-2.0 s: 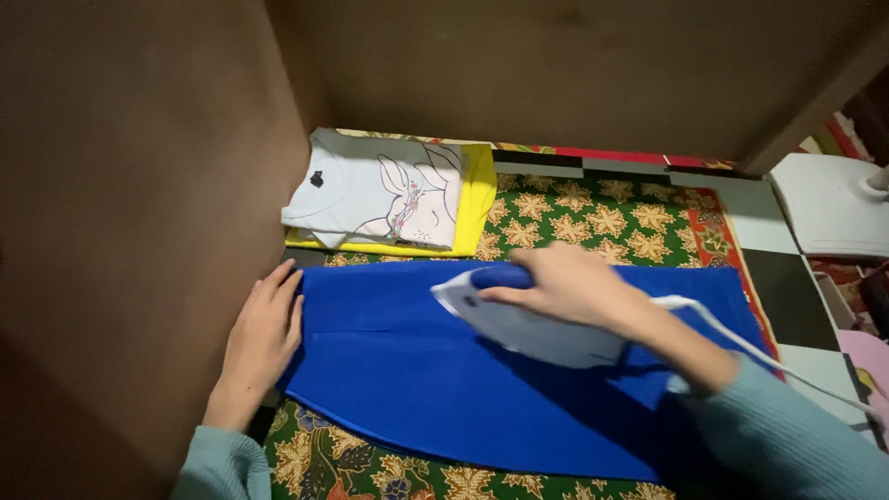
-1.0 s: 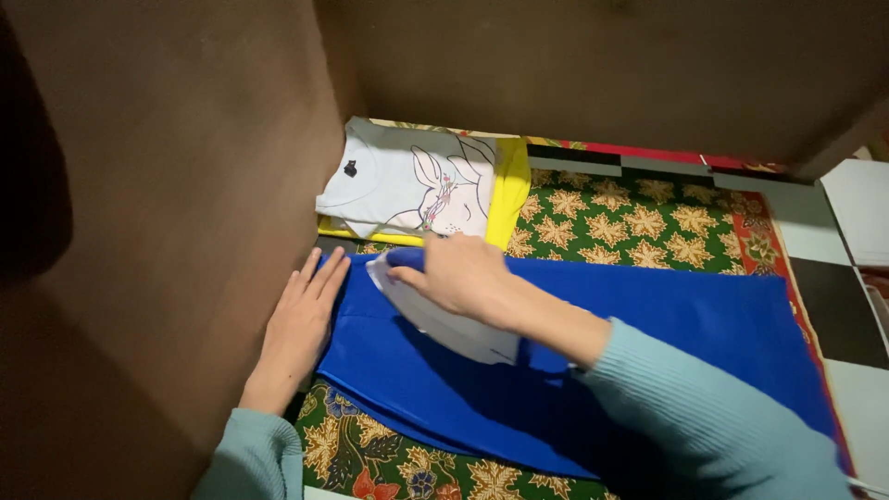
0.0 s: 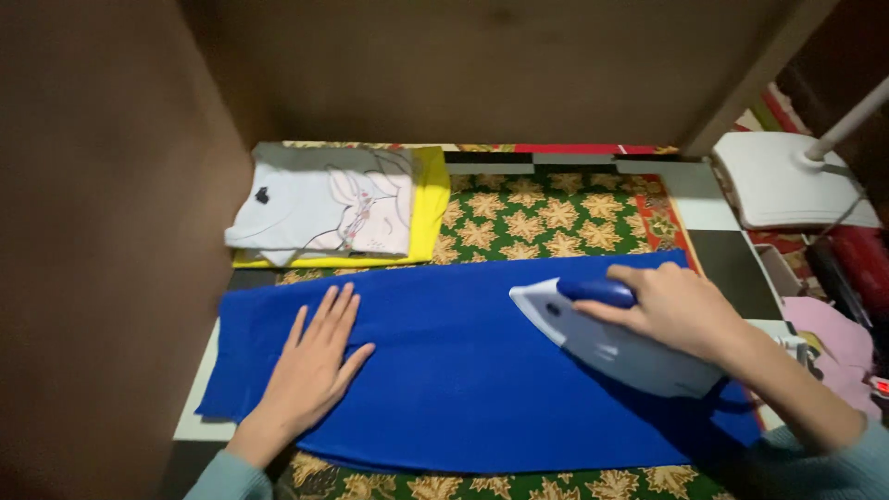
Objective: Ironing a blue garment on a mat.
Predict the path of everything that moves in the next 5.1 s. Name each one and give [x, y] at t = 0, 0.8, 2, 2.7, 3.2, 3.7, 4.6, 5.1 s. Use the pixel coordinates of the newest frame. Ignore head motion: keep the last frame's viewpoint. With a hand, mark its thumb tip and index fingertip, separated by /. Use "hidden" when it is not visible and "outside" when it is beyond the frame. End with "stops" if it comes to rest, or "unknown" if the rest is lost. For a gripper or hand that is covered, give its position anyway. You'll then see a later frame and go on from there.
white and blue clothes iron: [622, 336] [661, 398] [412, 435] [341, 405] [314, 403] [309, 386] [317, 314] [339, 352]
left hand: [369, 350]/[352, 293] [366, 350]/[351, 295] [282, 466]/[277, 440] [230, 413]/[218, 384] [229, 414]/[208, 408] [229, 415]/[216, 404] [224, 419]/[213, 408] [225, 421]/[218, 400]
right hand: [587, 310]/[615, 294] [644, 417]/[637, 376] [363, 447]/[413, 400] [274, 409]/[325, 363] [234, 397]/[292, 358] [222, 372]/[283, 335] [249, 284]/[304, 262] [274, 366]/[318, 322]

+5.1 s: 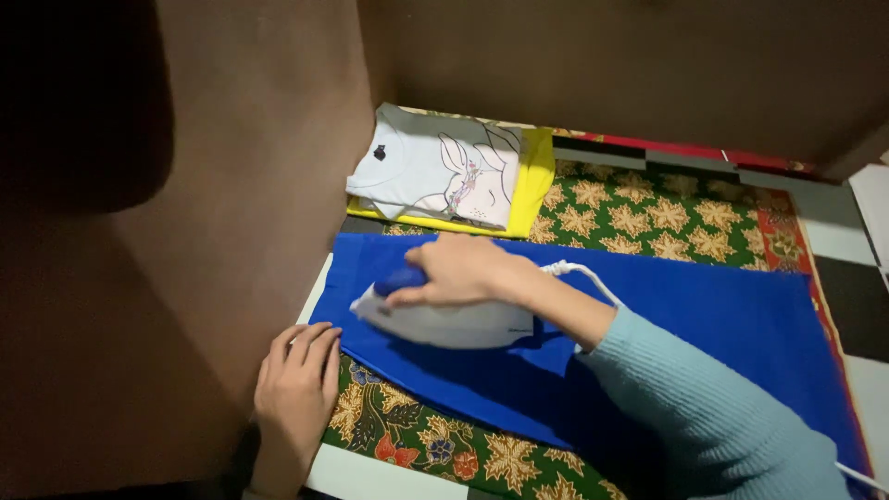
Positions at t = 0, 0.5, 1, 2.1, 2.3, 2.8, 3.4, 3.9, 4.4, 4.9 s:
white and blue clothes iron: [444, 308] [449, 346] [587, 429] [777, 332] [841, 349] [786, 444] outside outside outside outside
left hand: [336, 346]/[334, 327] [336, 346]/[334, 329] [336, 347]/[332, 329] [435, 291]/[430, 245] [435, 291]/[430, 245] [432, 291]/[426, 245] [427, 295]/[421, 250] [384, 283]/[383, 248] [355, 285]/[353, 254] [309, 328]/[320, 322]
right hand: [392, 306]/[426, 278] [395, 345]/[435, 315] [555, 457]/[561, 402] [751, 274]/[800, 275] [812, 289]/[858, 300] [741, 460]/[732, 412] outside outside outside outside/[842, 499]

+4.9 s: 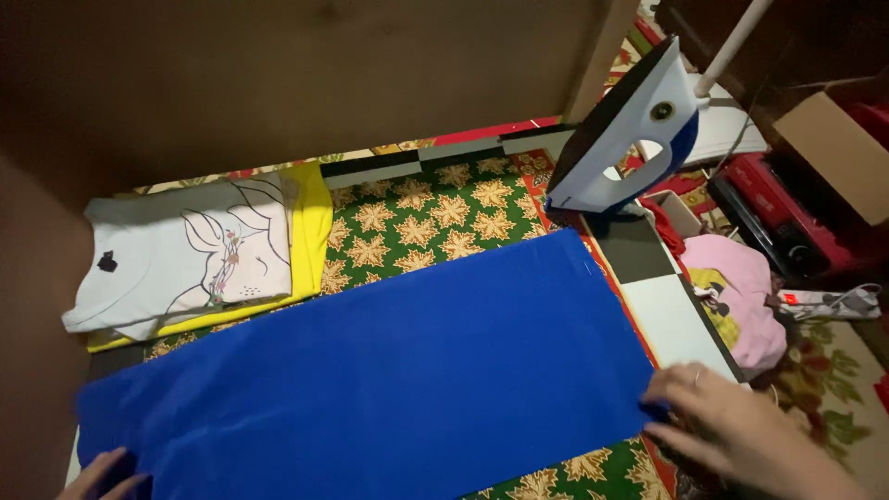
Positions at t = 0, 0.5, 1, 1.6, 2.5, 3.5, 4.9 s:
blue garment: [375, 382] [375, 382] [373, 380] [371, 374] [374, 383] [448, 381] [445, 379]
left hand: [141, 474]/[154, 459] [135, 490]/[151, 470] [128, 487]/[145, 477] outside/[153, 487] outside/[139, 490] outside/[143, 488] outside/[203, 488]
right hand: [654, 427]/[649, 399] [672, 436]/[636, 393] [669, 327]/[633, 301] [690, 410]/[644, 377] [695, 426]/[656, 382] unknown

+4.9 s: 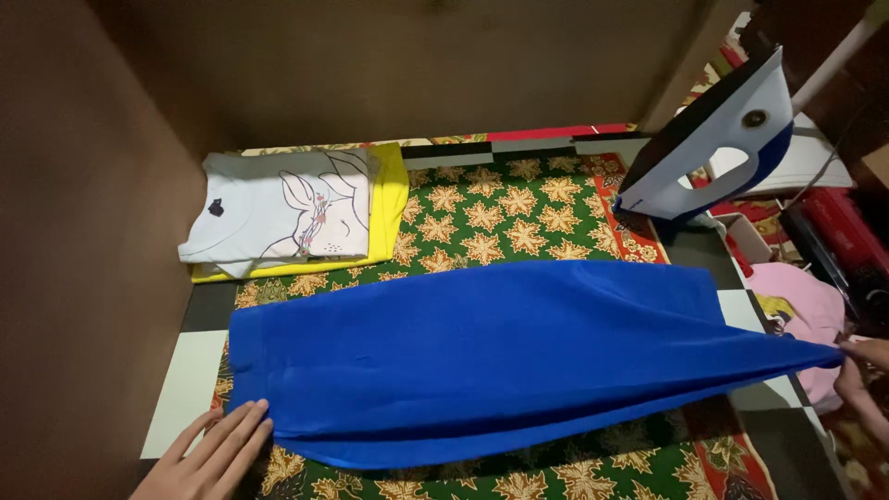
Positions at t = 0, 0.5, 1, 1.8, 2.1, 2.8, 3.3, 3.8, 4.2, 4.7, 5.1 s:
white and blue clothes iron: [714, 147] [714, 147] [714, 147] [714, 147] [714, 147] [714, 147] [714, 147] [714, 147] [714, 147] [775, 169] [699, 398]
blue garment: [497, 361] [516, 381] [511, 397] [766, 426] [503, 397] [480, 372] stops
left hand: [253, 466]/[265, 420] [120, 451]/[137, 422] [197, 363]/[204, 353] [169, 429]/[182, 412] [197, 402]/[209, 388] [241, 348]/[223, 351] [239, 407]/[205, 408] [215, 410]/[174, 374] [291, 372]/[272, 332] [359, 359]/[351, 303] [416, 376]/[408, 317]

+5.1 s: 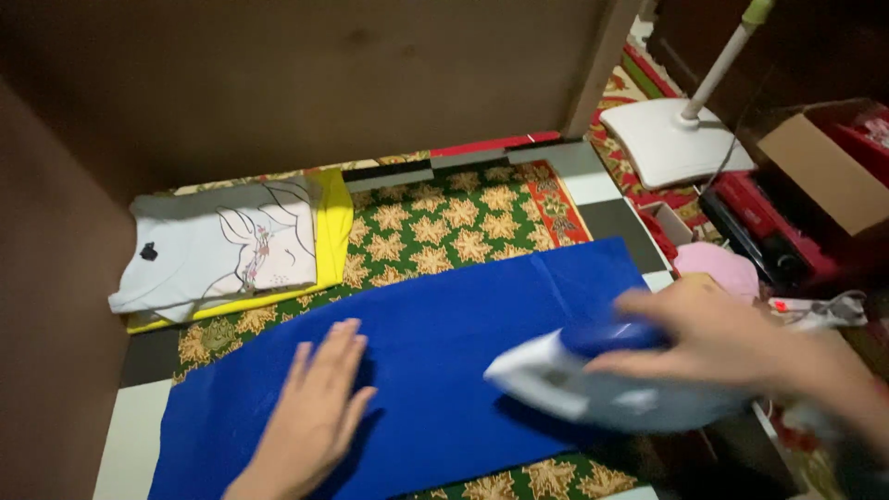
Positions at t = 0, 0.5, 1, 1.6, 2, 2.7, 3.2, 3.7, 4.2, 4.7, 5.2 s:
white and blue clothes iron: [618, 375] [636, 314] [525, 363] [642, 271] [550, 295] [404, 343] [352, 374] [302, 438] [379, 432] [310, 448] [370, 410]
left hand: [370, 395]/[356, 338] [410, 419]/[400, 353] [305, 370]/[290, 318] [239, 369]/[223, 337] [213, 380]/[206, 367] [195, 371]/[200, 362] [196, 380]/[203, 363] [189, 383]/[197, 364] [182, 390]/[180, 377] [181, 400]/[180, 376] [169, 391]/[168, 385]
right hand: [608, 373]/[624, 336] [608, 309]/[632, 284] [501, 371]/[533, 334] [609, 255]/[623, 241] [515, 289]/[535, 264] [344, 361]/[373, 328] [273, 391]/[325, 353] [217, 486]/[275, 426] [313, 478]/[346, 423] [219, 499]/[287, 438] [283, 429]/[339, 388]

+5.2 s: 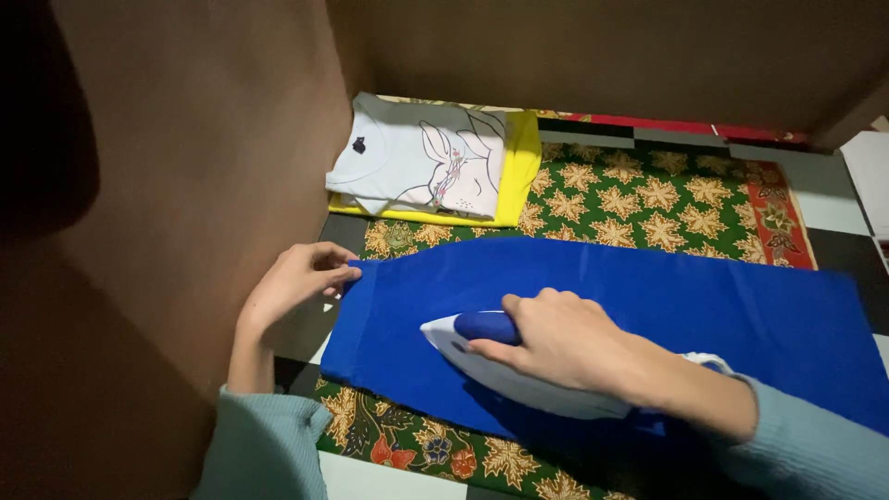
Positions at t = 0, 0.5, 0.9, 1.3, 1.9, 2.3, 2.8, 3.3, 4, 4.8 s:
white and blue clothes iron: [528, 361] [545, 369] [545, 369] [545, 369] [529, 369] [507, 323] [405, 351] [394, 325] [515, 304] [762, 337]
left hand: [360, 273]/[355, 267] [363, 275]/[368, 265] [365, 274]/[368, 268] [368, 270]/[370, 257] [364, 273]/[363, 260] [364, 272]/[357, 261] [351, 262]/[345, 240] [343, 367]/[330, 356] [362, 320]/[358, 290] [401, 310]/[395, 261]
right hand: [474, 346]/[518, 330] [764, 260]/[764, 258] [837, 295]/[842, 284] [863, 287]/[869, 286] [526, 400]/[538, 326] [468, 323]/[515, 299] [345, 352]/[383, 321] [339, 305]/[375, 280] [473, 289]/[508, 265] [741, 318]/[754, 296]

